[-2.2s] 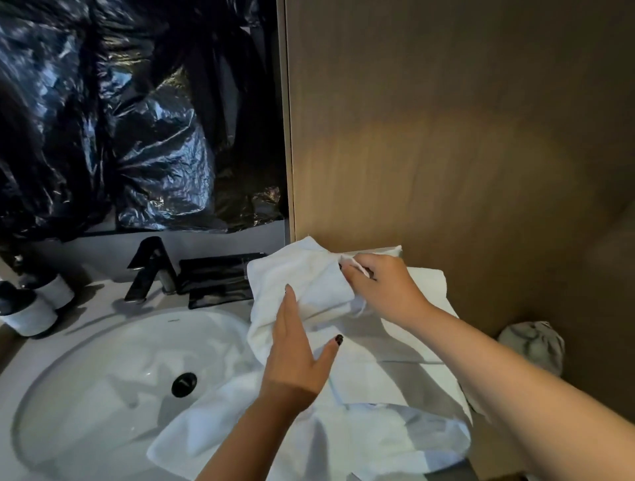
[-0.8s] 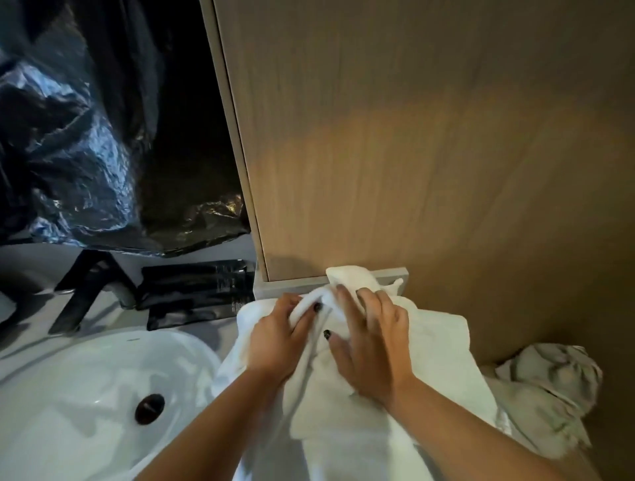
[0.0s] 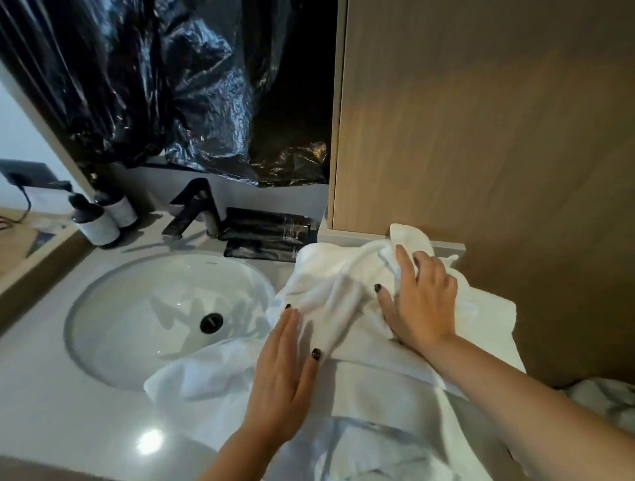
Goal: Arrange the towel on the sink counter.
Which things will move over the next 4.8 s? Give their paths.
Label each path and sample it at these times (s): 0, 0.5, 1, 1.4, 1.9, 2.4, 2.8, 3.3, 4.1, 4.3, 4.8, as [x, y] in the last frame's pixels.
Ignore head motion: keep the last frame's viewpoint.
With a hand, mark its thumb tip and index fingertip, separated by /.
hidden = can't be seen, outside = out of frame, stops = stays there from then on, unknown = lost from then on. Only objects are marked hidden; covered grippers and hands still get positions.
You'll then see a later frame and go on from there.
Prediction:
white towel: [362, 293] [361, 330] stops
white towel: [213, 387] [213, 387] [213, 387] [184, 416] [162, 392] [217, 419] [229, 420] [174, 380] [187, 433] [232, 444] [231, 408]
white towel: [382, 451] [382, 451] [382, 451] [382, 451] [382, 451] outside outside outside outside stops
left hand: [316, 354]/[301, 312] [320, 445]/[281, 361] [270, 417]/[289, 406] [158, 379]/[175, 414] [93, 322]/[89, 352] [277, 467]/[254, 372] [243, 436]/[242, 400] [113, 373]/[104, 343] [167, 436]/[147, 379] [214, 449]/[207, 420] outside/[292, 419]
right hand: [382, 290]/[402, 256] [328, 449]/[321, 380] [353, 391]/[350, 337] [336, 374]/[346, 334] [219, 425]/[256, 368] outside/[360, 443] outside/[331, 448] [315, 453]/[321, 390] outside outside/[317, 467] [280, 466]/[317, 376]

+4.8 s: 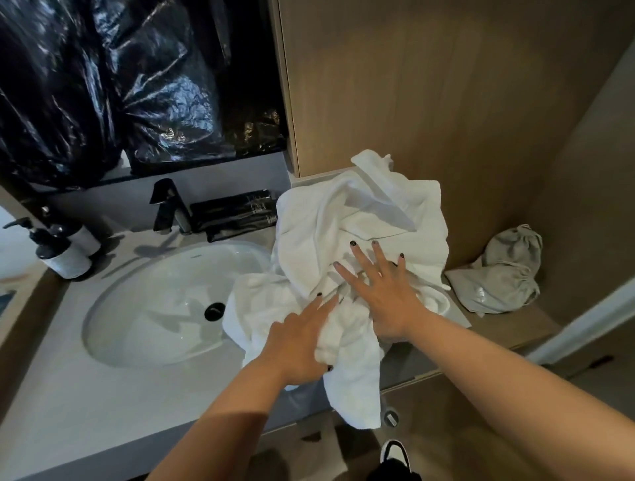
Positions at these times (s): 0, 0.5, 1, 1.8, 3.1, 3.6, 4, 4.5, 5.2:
white towel: [288, 312] [265, 283] [205, 257] [141, 265] [279, 236] [634, 396] [597, 400] [478, 387] [453, 340]
left hand: [337, 357]/[334, 294] [255, 287]/[245, 288] [184, 266]/[177, 241] [76, 218]/[21, 198] [171, 213]/[127, 193] [590, 284]/[598, 259] [516, 299]/[479, 283] [336, 291]/[343, 296] [443, 263]/[411, 228]
right hand: [340, 320]/[339, 260] [350, 319]/[335, 260] [339, 311]/[337, 252] [342, 314]/[341, 255] [436, 125]/[399, 78] outside/[633, 280] outside [534, 283]/[528, 297] [404, 227]/[417, 223]

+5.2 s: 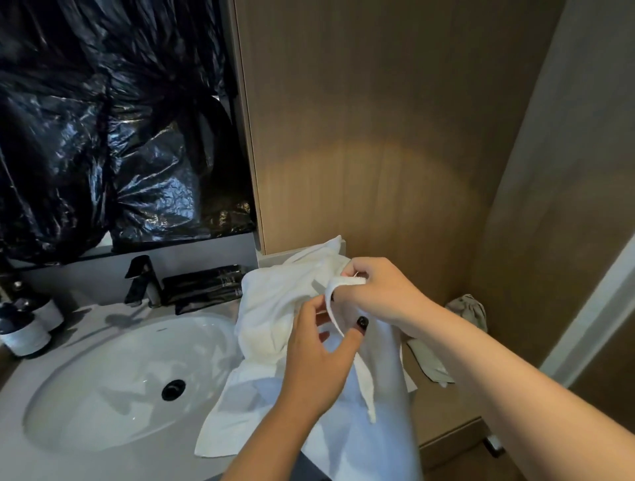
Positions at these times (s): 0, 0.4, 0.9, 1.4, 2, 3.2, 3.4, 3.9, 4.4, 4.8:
white towel: [372, 387] [412, 347] [396, 335] [403, 321] [376, 291] [443, 269] [478, 274] [508, 289] [493, 273] [537, 288]
left hand: [360, 322]/[338, 296] [344, 303]/[360, 299] [336, 247]/[350, 268] [306, 210]/[316, 211] [270, 185]/[280, 206] [363, 191]/[375, 189] [435, 205]/[420, 183] [475, 207]/[484, 216] [431, 187]/[436, 193] [485, 186]/[469, 205]
right hand: [332, 295]/[343, 292] [416, 269]/[413, 270] [405, 264]/[427, 286] [447, 250]/[471, 278] [435, 197]/[437, 215] [489, 198]/[481, 199] [482, 197]/[483, 204] [509, 213]/[497, 219] [561, 228]/[591, 244] [591, 207]/[576, 205]

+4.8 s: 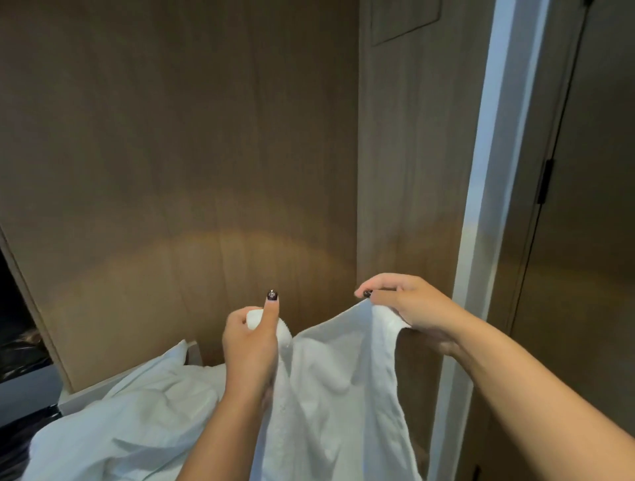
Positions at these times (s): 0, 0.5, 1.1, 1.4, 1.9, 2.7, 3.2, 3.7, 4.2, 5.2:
white towel: [332, 402] [317, 431] [198, 466] outside outside [283, 388] [247, 386] [240, 380] [251, 374] [203, 440]
left hand: [269, 290]/[267, 308] [272, 330]/[279, 344] [175, 363]/[189, 352] [110, 371]/[138, 352] [153, 358]/[155, 348] [263, 341]/[237, 381] [195, 384]/[153, 420] [116, 405]/[69, 453] [49, 337]/[64, 378] outside
right hand: [367, 297]/[352, 299] [337, 379]/[313, 345] [199, 346]/[191, 365] [132, 346]/[135, 350] [154, 344]/[142, 332] [265, 236]/[271, 247] [288, 210]/[289, 218] [299, 218]/[298, 223] [335, 232]/[329, 225] [312, 259]/[304, 252]

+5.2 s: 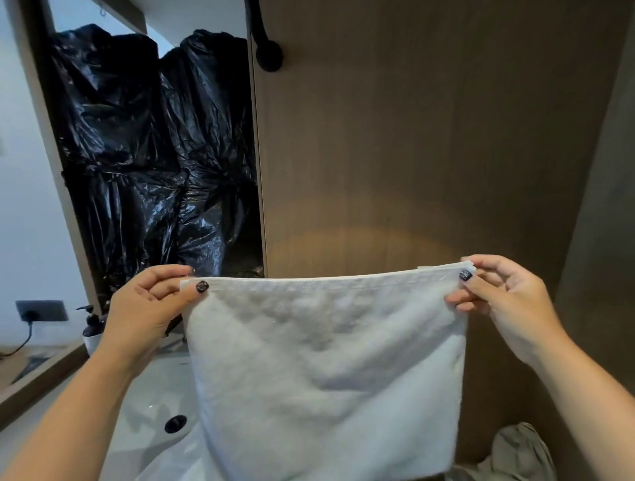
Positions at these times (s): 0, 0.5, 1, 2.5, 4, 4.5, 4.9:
white towel: [327, 372] [300, 386] [297, 374] [298, 391] [309, 424] stops
left hand: [206, 288]/[197, 271] [204, 310]/[204, 313] [225, 318]/[229, 316] [288, 411]/[281, 386] [286, 480]/[282, 450] outside outside
right hand: [465, 269]/[460, 260] [386, 303]/[390, 292] [361, 301]/[364, 291] [299, 396]/[297, 366] [406, 480]/outside [413, 460]/[399, 459] outside/[404, 462]

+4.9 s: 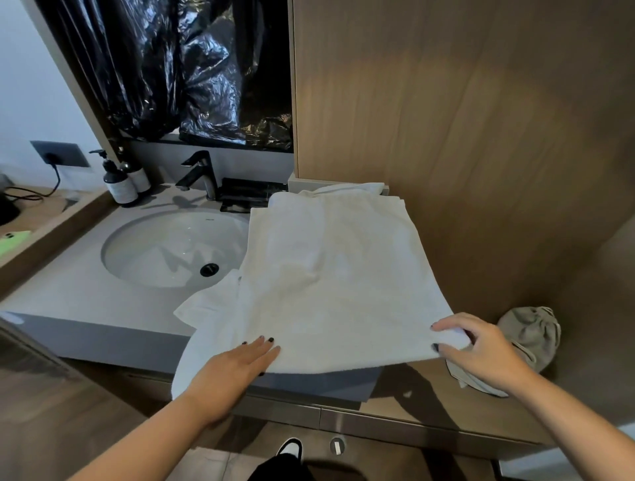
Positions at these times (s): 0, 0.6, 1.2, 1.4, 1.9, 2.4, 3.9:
white towel: [342, 288] [341, 252] [328, 230] [329, 227] [329, 240] [330, 238] [265, 304]
left hand: [229, 410]/[273, 360] [230, 274]/[234, 274] [231, 203]/[232, 208] [239, 200]/[241, 205] [265, 216]/[264, 218] [256, 219]/[259, 218] [198, 268]/[197, 265]
right hand: [436, 347]/[433, 330] [455, 280]/[451, 270] [425, 197]/[422, 203] [412, 185]/[410, 195] [399, 204]/[398, 201] [401, 205]/[405, 204] [371, 282]/[358, 273]

